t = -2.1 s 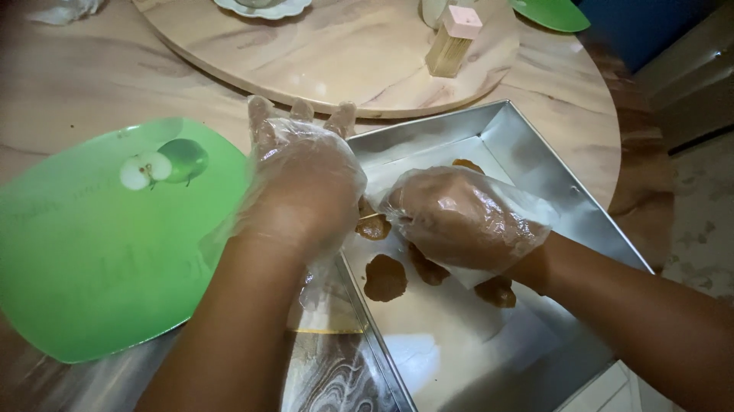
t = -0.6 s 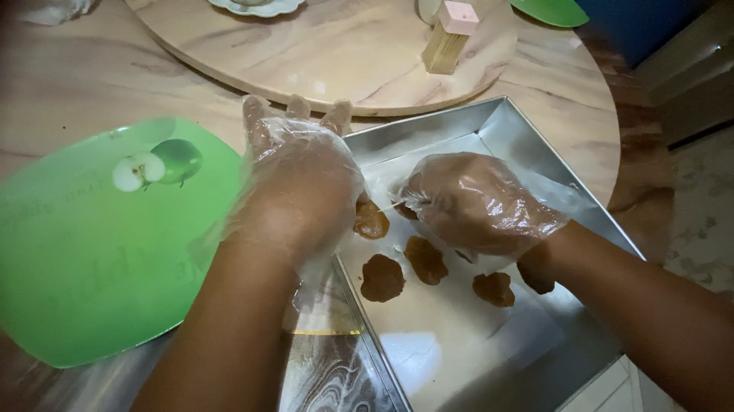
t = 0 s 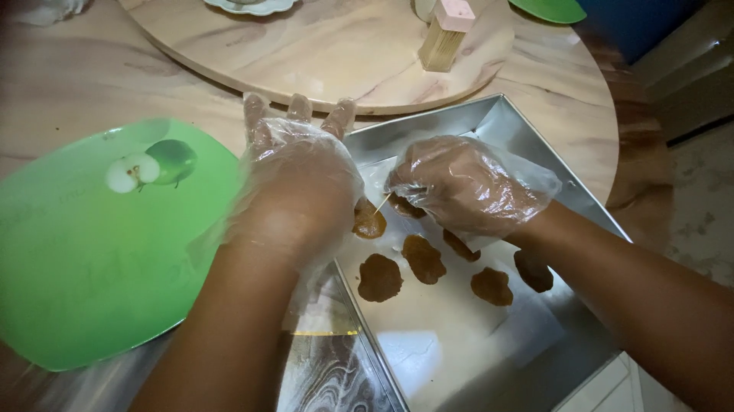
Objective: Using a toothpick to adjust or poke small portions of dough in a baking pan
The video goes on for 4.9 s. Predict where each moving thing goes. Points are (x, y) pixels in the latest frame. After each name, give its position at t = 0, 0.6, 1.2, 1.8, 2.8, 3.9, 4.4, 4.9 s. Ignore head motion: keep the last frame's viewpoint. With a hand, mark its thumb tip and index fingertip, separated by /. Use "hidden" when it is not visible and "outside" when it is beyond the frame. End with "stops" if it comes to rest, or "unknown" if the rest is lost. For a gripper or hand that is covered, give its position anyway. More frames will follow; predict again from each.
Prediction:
wooden toothpick: (382, 204) (385, 198) (385, 193) (384, 196) (392, 217) (380, 221) (382, 219) (398, 211)
left hand: (346, 226)/(372, 237) (337, 222)/(370, 253) (335, 223)/(362, 237) (331, 220)/(351, 217) (305, 202)/(338, 199) (347, 212)/(367, 232) (369, 220)/(378, 222) (357, 227)/(377, 234)
right hand: (402, 180)/(389, 188) (428, 174)/(395, 187) (411, 168)/(397, 183) (408, 174)/(400, 179) (459, 194)/(448, 227) (449, 176)/(422, 221) (456, 176)/(423, 237) (437, 189)/(427, 200)

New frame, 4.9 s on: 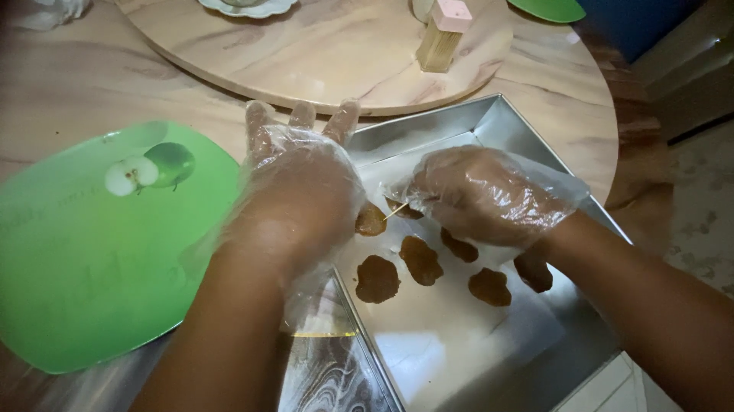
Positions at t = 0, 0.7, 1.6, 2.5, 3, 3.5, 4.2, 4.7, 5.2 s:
wooden toothpick: (395, 212) (389, 206) hidden (366, 207) (359, 201) (364, 206) (385, 222) (378, 173) (360, 185)
left hand: (352, 229)/(372, 235) (348, 256)/(375, 242) (302, 217)/(333, 216) (315, 200)/(319, 206) (327, 208)/(325, 206) (313, 210)/(323, 200) (312, 213)/(324, 216) (309, 205)/(326, 201) (300, 205)/(309, 213)
right hand: (433, 190)/(423, 201) (416, 186)/(394, 189) (432, 202)/(400, 187) (381, 202)/(400, 232) (394, 204)/(413, 243) (428, 197)/(437, 228) (453, 220)/(429, 256) (447, 147)/(433, 164) (372, 162)/(381, 172)

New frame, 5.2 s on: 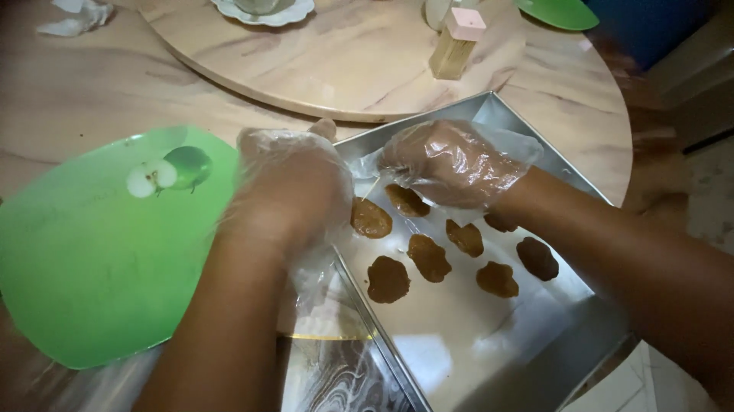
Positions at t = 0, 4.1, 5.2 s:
wooden toothpick: (372, 189) (388, 193) (381, 192)
left hand: (313, 208)/(322, 216) (307, 200)/(325, 207) (331, 212)/(361, 224)
right hand: (384, 167)/(393, 176) (426, 175)/(436, 186) (402, 171)/(390, 175)

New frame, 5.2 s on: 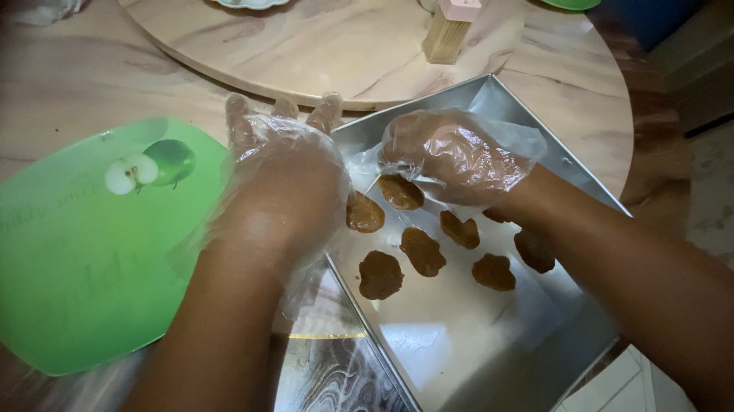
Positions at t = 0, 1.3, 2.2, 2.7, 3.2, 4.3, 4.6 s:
wooden toothpick: (373, 184) (379, 195) (361, 210) (375, 203) (371, 217) (393, 193) (392, 185)
left hand: (318, 207)/(351, 219) (303, 202)/(340, 220) (302, 198)/(327, 190) (314, 203)/(339, 209) (319, 200)/(332, 196) (305, 208)/(333, 235) (313, 170)/(353, 179)
right hand: (394, 162)/(381, 166) (420, 168)/(389, 177) (397, 204)/(391, 202) (412, 183)/(400, 187) (404, 198)/(395, 207) (425, 168)/(420, 184) (431, 172)/(409, 179)

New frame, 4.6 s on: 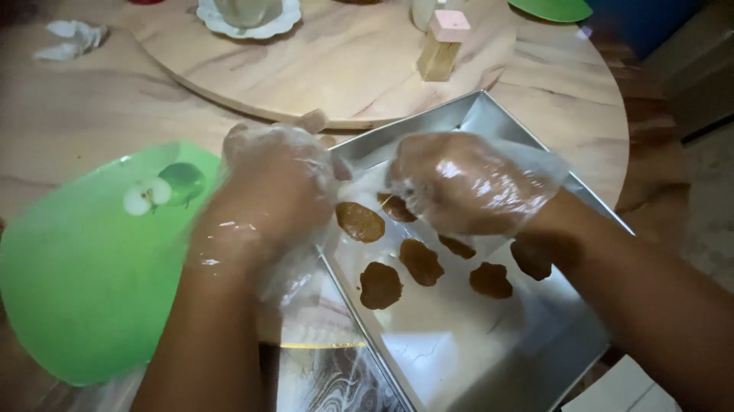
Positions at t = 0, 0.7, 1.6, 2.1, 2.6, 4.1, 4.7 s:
wooden toothpick: (385, 200) hidden (351, 197) (347, 204) (344, 210) (364, 140) (356, 149)
left hand: (311, 188)/(349, 194) (315, 190)/(338, 193) (299, 177)/(331, 179) (297, 178)/(331, 180) (302, 175)/(346, 178) (364, 189)/(350, 126) (356, 174)/(345, 163)
right hand: (421, 187)/(401, 194) (372, 184)/(349, 174) (358, 182)/(347, 183) (352, 191)/(342, 193) (361, 202)/(361, 220) (365, 157)/(367, 164) (356, 156)/(360, 174)

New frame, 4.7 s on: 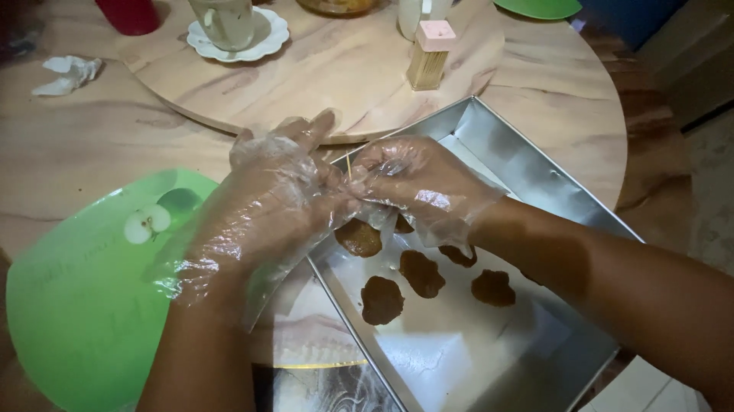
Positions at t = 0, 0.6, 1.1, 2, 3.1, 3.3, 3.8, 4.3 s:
wooden toothpick: (349, 167) hidden hidden hidden hidden (374, 230) stops
left hand: (351, 191)/(340, 179) (347, 210)/(344, 197) (358, 199)/(358, 190) (316, 197)/(331, 182) (318, 195)/(340, 192) stops
right hand: (349, 174)/(354, 192) (349, 169)/(362, 187) (354, 192)/(357, 185) (369, 191)/(371, 190) (374, 208)/(369, 210) (377, 219)/(376, 219) (374, 224)/(368, 226) (372, 230)/(371, 227)

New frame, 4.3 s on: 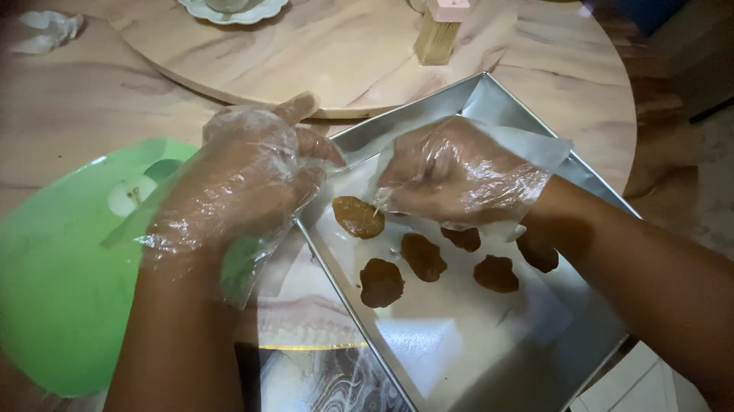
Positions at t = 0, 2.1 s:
left hand: (325, 167)/(341, 168) (304, 76)/(323, 64)
right hand: (377, 207)/(375, 204) (493, 118)/(492, 117)

